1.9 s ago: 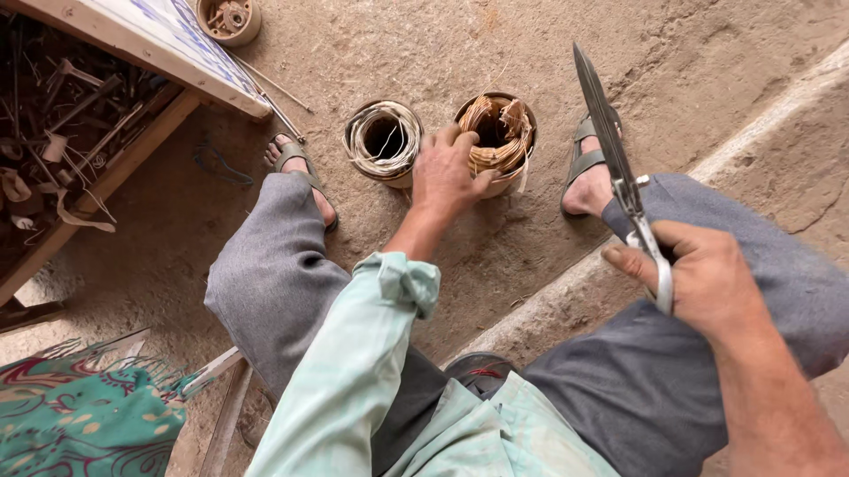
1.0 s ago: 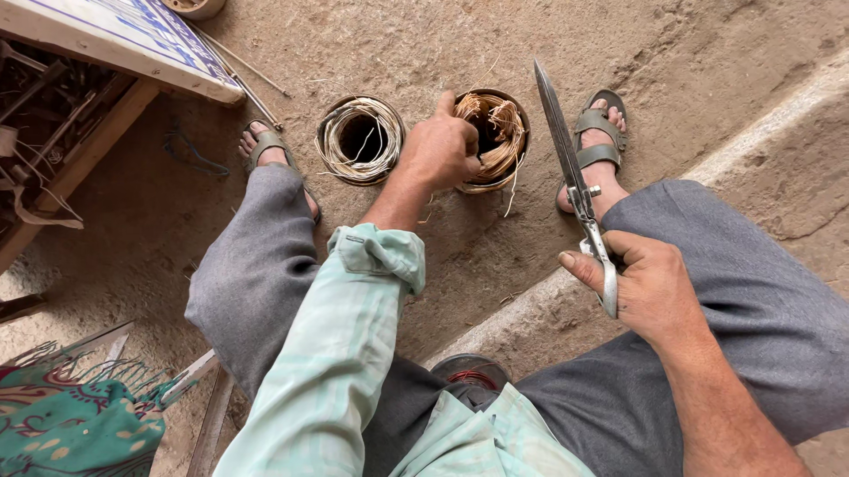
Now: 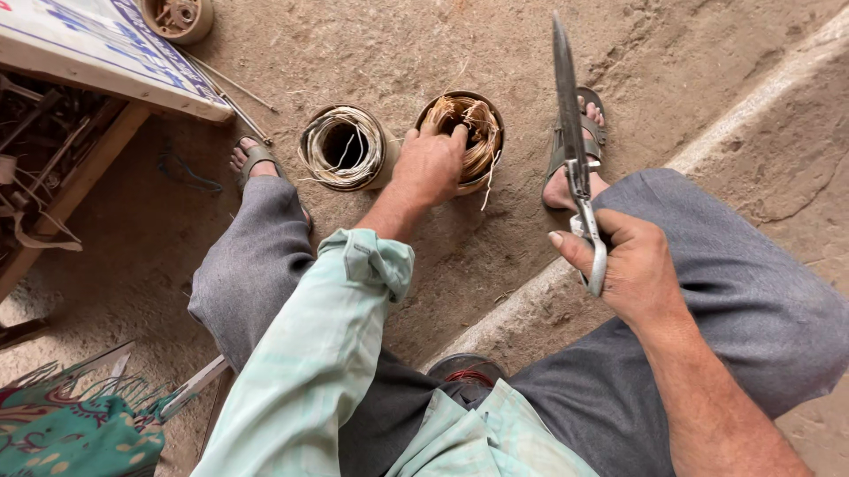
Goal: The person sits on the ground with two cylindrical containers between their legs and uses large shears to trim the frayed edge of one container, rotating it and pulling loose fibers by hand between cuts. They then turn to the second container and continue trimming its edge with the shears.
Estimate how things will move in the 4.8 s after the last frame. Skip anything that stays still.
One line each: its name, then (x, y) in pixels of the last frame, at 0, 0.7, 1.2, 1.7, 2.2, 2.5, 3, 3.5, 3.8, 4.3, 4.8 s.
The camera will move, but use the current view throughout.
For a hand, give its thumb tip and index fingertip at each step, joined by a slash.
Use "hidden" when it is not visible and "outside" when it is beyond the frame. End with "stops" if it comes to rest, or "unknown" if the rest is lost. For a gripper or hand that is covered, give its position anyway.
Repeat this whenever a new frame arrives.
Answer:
large metal shears: (577, 175) (538, 221) (537, 212) (558, 163) (567, 154) (573, 149) (574, 166) (546, 202) (532, 244) (537, 225) (565, 217)
metal cylinder with copper-colored windings: (460, 139) (459, 146) (465, 136) (463, 140) (470, 136) (469, 135) (474, 132) (485, 131) (483, 133) (473, 138) (473, 138)
left hand: (455, 165)/(458, 144) (465, 165)/(481, 125) (497, 130)/(493, 99) (452, 164)/(470, 117) (499, 137)/(489, 77) (444, 150)/(467, 95) (477, 173)/(476, 94) (480, 149)/(487, 85) (485, 118)/(491, 73) (518, 176)/(509, 209) (538, 185)/(558, 211)
right hand: (554, 241)/(578, 253) (525, 267)/(551, 269) (531, 269)/(555, 260) (539, 228)/(554, 230) (542, 223)/(551, 221) (555, 222)/(551, 224) (599, 225)/(553, 232) (570, 266)/(541, 266) (554, 293)/(536, 308) (577, 236)/(559, 262) (616, 213)/(605, 261)

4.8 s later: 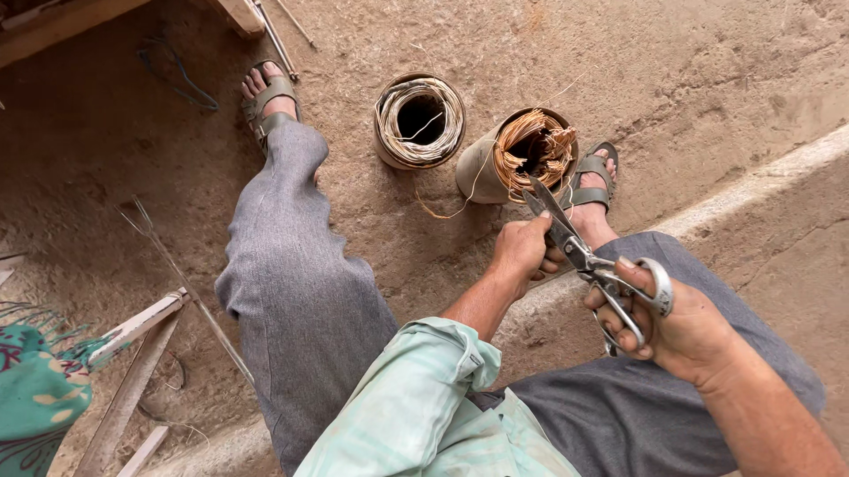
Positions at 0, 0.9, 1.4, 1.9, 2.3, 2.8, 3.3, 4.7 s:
large metal shears: (577, 252) (522, 246) (501, 218) (502, 187) (507, 197) (508, 193) (503, 194) (700, 154)
metal cylinder with copper-colored windings: (523, 156) (523, 156) (523, 156) (523, 156) (523, 156) (523, 156) (523, 156) (500, 145)
left hand: (545, 214)/(556, 243) (510, 210)/(514, 240) (480, 207)/(492, 242) (521, 208)/(503, 241) (527, 235)/(500, 260) (530, 217)/(511, 262) (521, 220)/(504, 255) (477, 166)/(485, 133)
right hand: (627, 262)/(600, 299) (538, 267)/(512, 298) (503, 239)/(476, 267) (496, 193)/(475, 229) (498, 217)/(482, 250) (498, 205)/(485, 244) (492, 204)/(477, 236) (659, 208)/(644, 216)

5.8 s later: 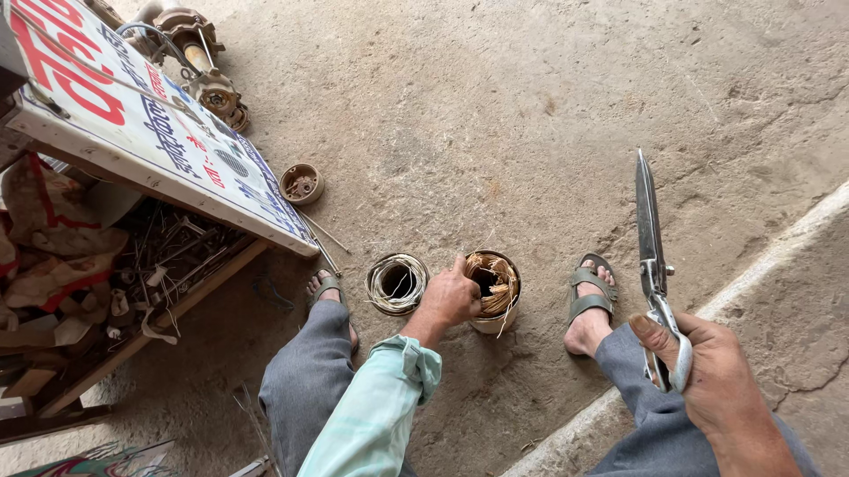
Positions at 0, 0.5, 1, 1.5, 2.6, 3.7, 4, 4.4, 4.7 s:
large metal shears: (653, 276) (673, 279) (660, 274) (662, 272) (701, 266) (595, 331) (570, 321) (599, 369) (563, 387)
metal cylinder with copper-colored windings: (490, 289) (493, 291) (490, 288) (487, 288) (496, 286) (470, 299) stops
left hand: (472, 303)/(478, 296) (471, 294)/(472, 288) (478, 294)/(472, 290) (490, 300)/(496, 290) (482, 304)/(493, 294) (485, 268)/(490, 252) (494, 277)/(496, 250) (489, 272)/(490, 251) (487, 274)/(491, 257)
right hand: (642, 323)/(636, 341) (660, 325)/(661, 347) (649, 321)/(645, 335) (646, 320)/(655, 338) (697, 317)/(681, 334) (620, 394)/(674, 341) (573, 371)/(654, 338) (596, 422)/(642, 419) (555, 428)/(568, 461)

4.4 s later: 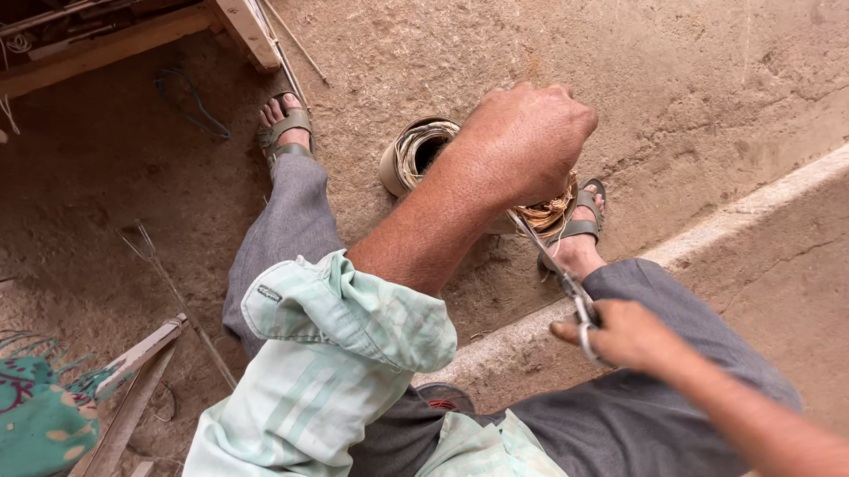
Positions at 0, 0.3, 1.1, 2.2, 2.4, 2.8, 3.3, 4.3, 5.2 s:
large metal shears: (566, 282) (526, 290) (573, 283) (532, 269) (516, 241) (517, 223) (529, 234) stops
left hand: (552, 171)/(561, 144) (539, 169)/(549, 150) (555, 173)/(563, 155) (529, 171)/(539, 162) (513, 229)/(488, 218) (538, 250)/(525, 291) (556, 258)/(551, 299) (558, 241)/(531, 311) (564, 254)/(528, 311)
right hand: (555, 327)/(584, 328) (515, 325)/(506, 349) (615, 297)/(595, 332) (549, 292)/(522, 310) (534, 243)/(506, 273) (522, 226)/(512, 257) (528, 248)/(525, 281) (543, 230)/(516, 268) (535, 241)/(519, 270)

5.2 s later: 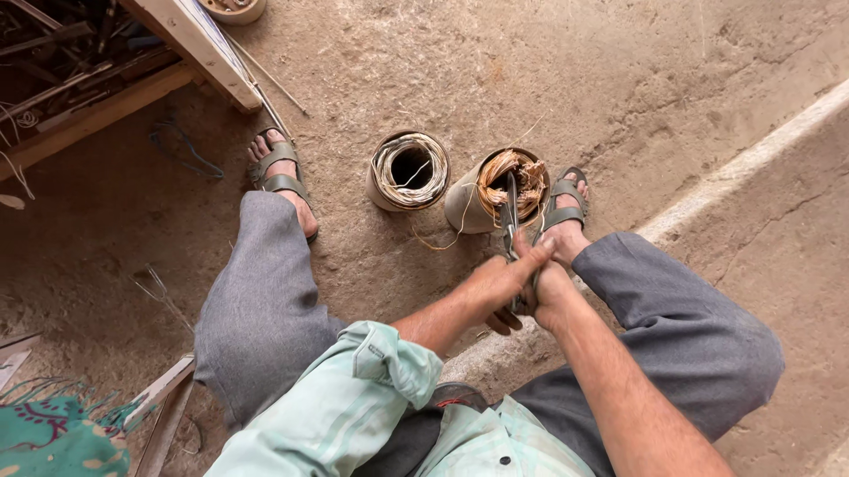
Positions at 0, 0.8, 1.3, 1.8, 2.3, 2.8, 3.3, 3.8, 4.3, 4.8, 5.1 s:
large metal shears: (512, 232) (589, 244) (639, 165) (623, 167) (642, 152) (634, 156) (651, 153) (648, 132) (721, 166) (713, 196) (646, 224)
metal cylinder with copper-colored windings: (501, 189) (501, 189) (481, 194) (467, 194) (458, 193) (463, 194) (463, 194) (464, 185) (478, 180) (488, 185) (489, 190)
left hand: (545, 243)/(523, 303) (483, 234)/(476, 219) (458, 211)/(467, 201) (441, 208)/(439, 199) (428, 201)/(440, 177) (442, 214)/(452, 206) (475, 205)/(466, 203) (438, 177)/(426, 161) (462, 195)/(437, 146) (463, 205)/(461, 167) (372, 185)/(362, 195)
right hand: (520, 236)/(510, 266) (585, 297)/(579, 304) (627, 209)/(599, 211) (606, 216)/(591, 236) (620, 200)/(605, 226) (617, 199)/(601, 228) (638, 198)/(616, 228) (615, 178)/(607, 198) (651, 212)/(659, 219) (652, 240)/(657, 249) (655, 301)/(604, 284)

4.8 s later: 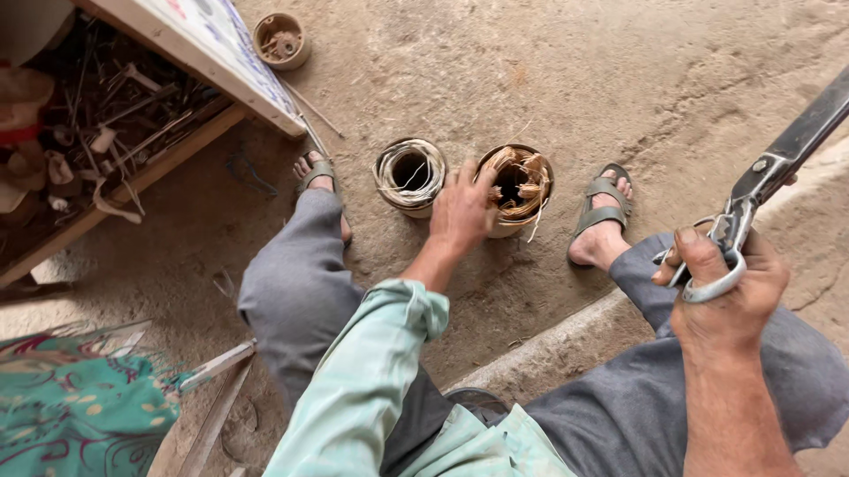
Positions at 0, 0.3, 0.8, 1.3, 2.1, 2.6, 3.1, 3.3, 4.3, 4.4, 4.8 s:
large metal shears: (761, 179) (669, 215) (592, 226) (539, 226) (540, 222) (543, 226) (534, 235) (530, 238) (508, 243) (510, 245) (520, 249)
metal cylinder with white wire windings: (410, 176) (410, 176) (414, 175) (418, 169) (401, 181) (395, 180) stops
left hand: (495, 211)/(490, 174) (406, 196)/(398, 206) (449, 192)/(412, 208) (435, 185)/(393, 199) (408, 193)/(378, 176) (397, 201)/(390, 160) (386, 260)/(405, 244) (374, 271)/(414, 237) (389, 165)/(400, 169) (393, 181)/(407, 184) (356, 174)/(359, 160)
right hand: (688, 234)/(698, 244) (677, 299)/(631, 285) (611, 290)/(570, 293) (567, 285)/(531, 297) (564, 267)/(537, 285) (565, 264)/(538, 285) (561, 279)/(533, 296) (558, 282)/(531, 301) (532, 296)/(508, 315) (535, 303)/(510, 318) (553, 312)/(520, 321)

